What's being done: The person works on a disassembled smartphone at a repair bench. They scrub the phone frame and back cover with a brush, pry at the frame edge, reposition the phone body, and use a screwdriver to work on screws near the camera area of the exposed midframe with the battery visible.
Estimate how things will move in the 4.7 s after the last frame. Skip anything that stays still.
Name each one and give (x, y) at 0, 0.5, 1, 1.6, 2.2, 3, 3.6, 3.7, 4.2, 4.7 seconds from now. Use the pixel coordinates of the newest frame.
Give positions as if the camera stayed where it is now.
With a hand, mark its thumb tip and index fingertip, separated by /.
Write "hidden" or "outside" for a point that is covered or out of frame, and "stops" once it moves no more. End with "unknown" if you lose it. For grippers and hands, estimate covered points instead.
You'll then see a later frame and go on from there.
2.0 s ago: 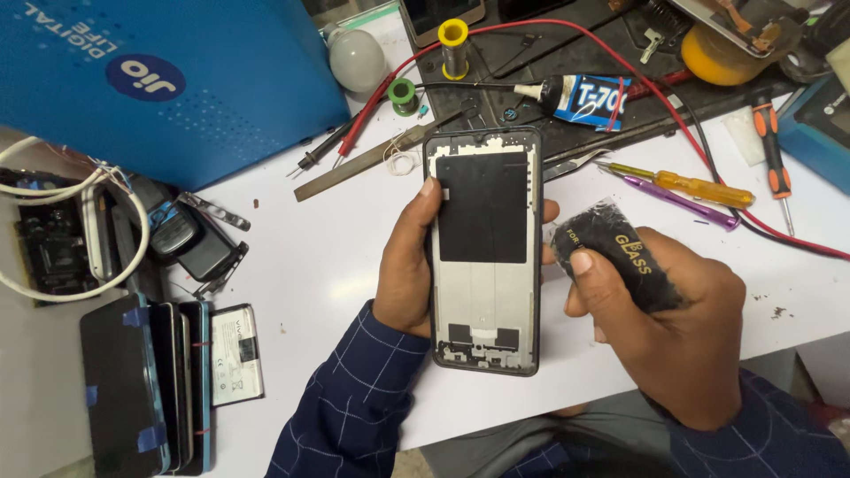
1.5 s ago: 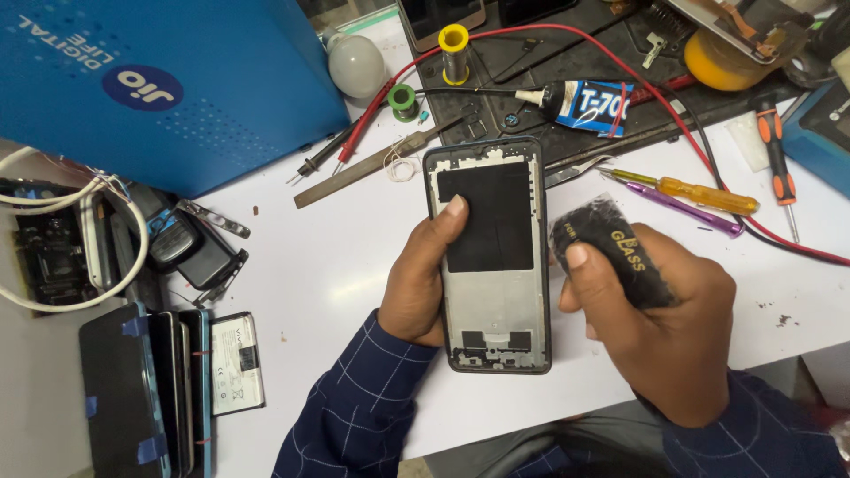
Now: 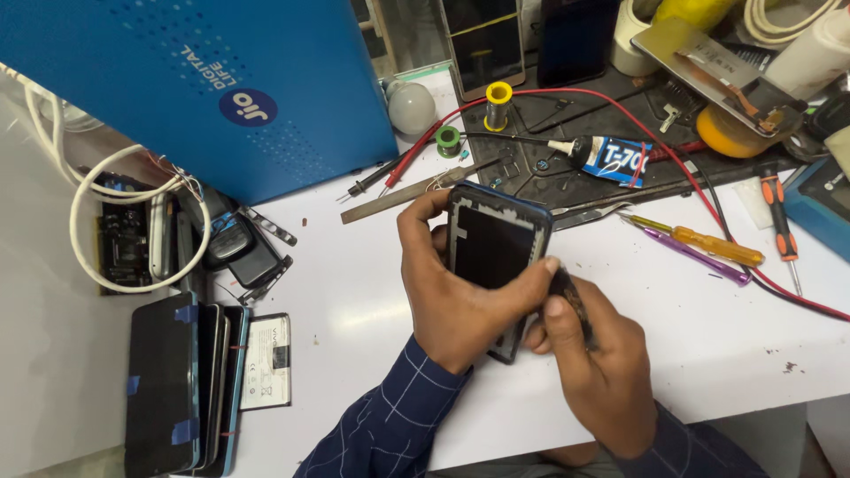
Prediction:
smartphone frame with blue back cover: (494, 270) (506, 295) (517, 311) (514, 304) (512, 298) (512, 328) (508, 308) (509, 312) (507, 302) (503, 298)
black piece of screen protector glass: (571, 303) (598, 263) (605, 272) (607, 273) (608, 270) (577, 267) (606, 264) (608, 263) (619, 261) (609, 283)
left hand: (544, 265)/(457, 198) (499, 229)/(497, 213) (501, 235)/(506, 226) (502, 237)/(497, 227) (508, 235)/(493, 225) (462, 218)/(487, 236) (482, 217)/(505, 225) (487, 219)/(505, 227) (477, 216)/(496, 221) (478, 220)/(489, 221)
right hand: (552, 302)/(535, 285) (569, 268)/(565, 267) (569, 274)/(567, 280) (570, 275)/(578, 279) (572, 271)/(576, 271) (566, 283)/(565, 221) (606, 261)/(598, 258) (605, 260)/(589, 265) (577, 288)/(575, 283) (567, 293)/(572, 290)

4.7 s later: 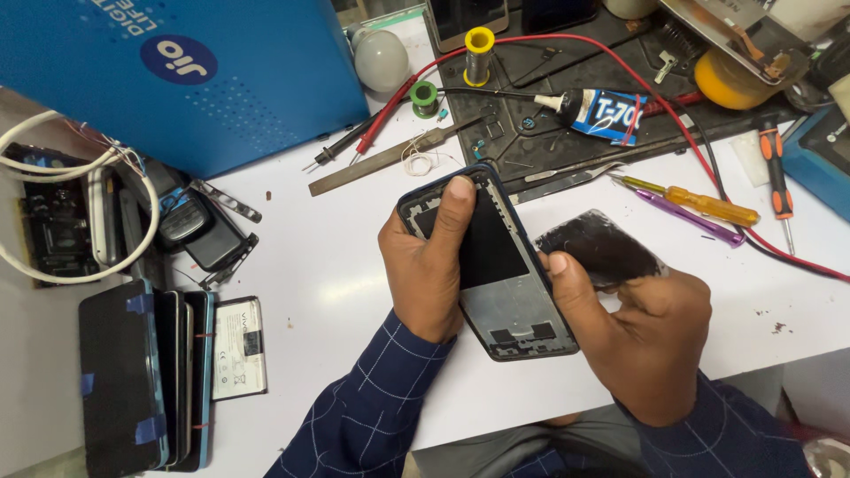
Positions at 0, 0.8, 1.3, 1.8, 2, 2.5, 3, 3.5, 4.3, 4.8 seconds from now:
smartphone frame with blue back cover: (489, 270) (484, 267) (481, 268) (490, 268) (495, 275) (512, 244) (513, 239) (529, 237) (483, 237) (484, 255)
black piece of screen protector glass: (600, 250) (574, 273) (582, 273) (591, 251) (611, 244) (608, 216) (629, 255) (668, 225) (584, 228) (578, 231)
left hand: (460, 187)/(471, 187) (469, 193)/(474, 197) (478, 198)/(478, 207) (483, 200)/(480, 205) (506, 207)/(475, 207) (528, 219)/(451, 145) (545, 265)/(476, 134) (554, 270)/(499, 166) (527, 269)/(505, 171) (534, 284)/(514, 191)
right hand: (556, 262)/(561, 258) (542, 268)/(548, 254) (541, 260)/(548, 250) (548, 254)/(551, 244) (558, 253)/(557, 244) (560, 214)/(559, 209) (567, 245)/(572, 238) (624, 225)/(612, 217) (577, 245)/(587, 215) (571, 238)/(581, 247)

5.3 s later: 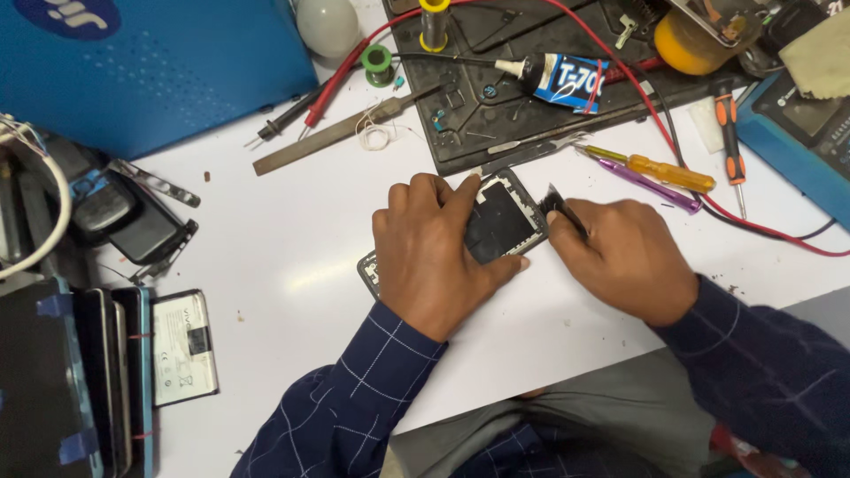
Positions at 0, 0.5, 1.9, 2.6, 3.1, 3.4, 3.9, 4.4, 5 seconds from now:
smartphone frame with blue back cover: (454, 239) (466, 250) (450, 263) stops
black piece of screen protector glass: (564, 212) (569, 198) (545, 196) (538, 195) (532, 205) (543, 192) (526, 203) (497, 201) (558, 232)
left hand: (522, 266)/(477, 179) (533, 270)/(467, 193) (501, 289)/(451, 213) (503, 295)/(454, 212) (503, 296)/(454, 214) (496, 292)/(449, 213) (482, 292)/(441, 218) (484, 293)/(439, 213) (496, 286)/(453, 212)
right hand: (554, 222)/(572, 238) (551, 212)/(581, 235) (534, 214)/(545, 212) (530, 211)/(547, 211) (524, 215)/(540, 215) (534, 206)/(547, 209) (523, 218)/(537, 223) (501, 211)/(514, 213) (545, 240)/(553, 243)

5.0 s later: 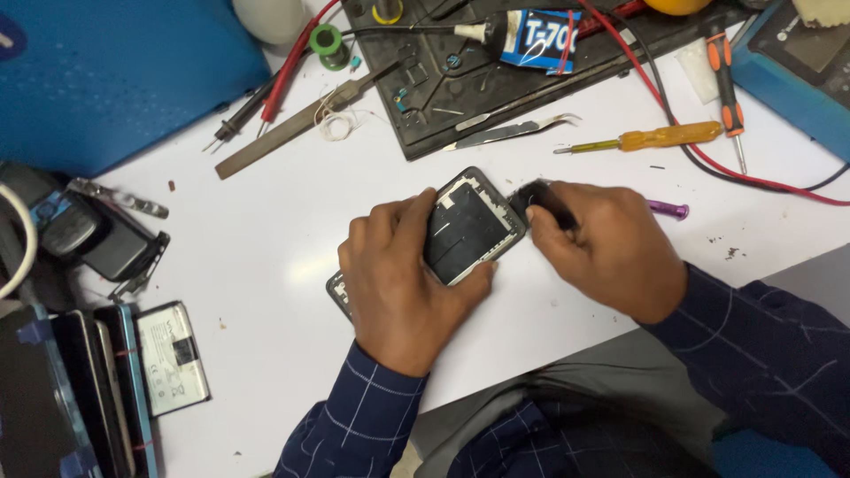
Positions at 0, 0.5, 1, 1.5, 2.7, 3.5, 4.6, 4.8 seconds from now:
smartphone frame with blue back cover: (428, 248) (434, 248) (442, 250) (457, 246) (456, 252) (459, 255) (431, 262) (426, 256)
black piece of screen protector glass: (545, 204) (556, 196) (564, 198) (567, 156) (542, 158) (531, 214) (514, 284) (504, 271)
left hand: (483, 268)/(431, 195) (491, 261)/(433, 194) (505, 259)/(437, 196) (497, 262)/(433, 207) (503, 280)/(409, 219) (500, 264)/(415, 218) (494, 286)/(363, 226) (488, 281)/(364, 222)
right hand: (530, 215)/(541, 217) (538, 208)/(555, 223) (542, 207)/(557, 230) (539, 168)/(551, 210) (521, 168)/(545, 195) (502, 225)/(526, 249) (485, 265)/(507, 279) (482, 266)/(499, 279)

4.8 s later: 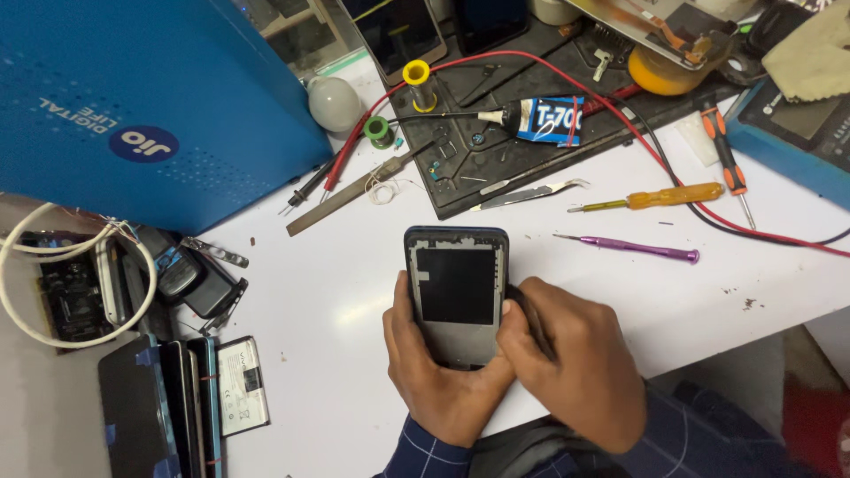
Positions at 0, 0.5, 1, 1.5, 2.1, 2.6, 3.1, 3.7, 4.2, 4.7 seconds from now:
smartphone frame with blue back cover: (457, 301) (471, 315) (449, 297) (432, 279) (423, 273) (436, 249) (452, 247) (427, 241) (434, 236) (437, 245)
black piece of screen protector glass: (527, 316) (547, 292) (533, 227) (510, 266) (518, 277) (530, 261) (542, 278) (544, 280) (538, 262) (515, 254)
left hand: (514, 325)/(403, 271) (457, 323)/(462, 276) (397, 267)/(444, 244) (349, 204)/(451, 197) (327, 215)/(426, 187) (364, 214)/(450, 192) (388, 207)/(473, 201) (352, 223)/(439, 191) (362, 210)/(457, 182) (368, 209)/(421, 192)
right hand: (507, 311)/(524, 324) (513, 313)/(525, 341) (511, 268)/(521, 320) (497, 294)/(509, 331) (506, 308)/(497, 345) (512, 289)/(478, 291) (518, 307)/(495, 308) (521, 288)/(483, 306) (528, 288)/(527, 320) (502, 285)/(517, 330)

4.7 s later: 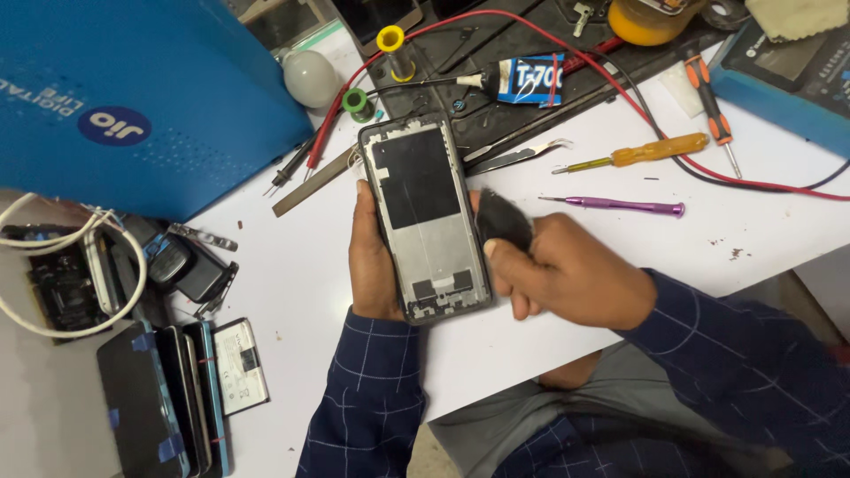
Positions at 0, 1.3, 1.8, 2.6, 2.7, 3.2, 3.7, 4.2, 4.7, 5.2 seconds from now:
smartphone frame with blue back cover: (426, 219) (425, 225) (401, 207) (405, 199) (413, 197) (427, 189) (474, 182) (472, 193) (471, 205) (472, 205)
black piece of screen protector glass: (503, 222) (509, 251) (451, 323) (515, 191) stops
left hand: (355, 186)/(407, 166) (354, 197)/(439, 172) (323, 187)/(398, 148) (330, 187)/(404, 147) (345, 188)/(424, 156) (376, 179)/(443, 157) (497, 221)/(468, 146) (504, 228)/(481, 164) (484, 215)/(469, 166) (485, 216)/(466, 166)
right hand: (491, 254)/(510, 298) (495, 269)/(507, 318) (432, 336)/(446, 382) (509, 252)/(531, 209) (486, 288)/(499, 218) (494, 275)/(500, 214) (546, 262)/(532, 216) (547, 266)/(522, 218) (532, 270)/(515, 220) (534, 267)/(518, 222)

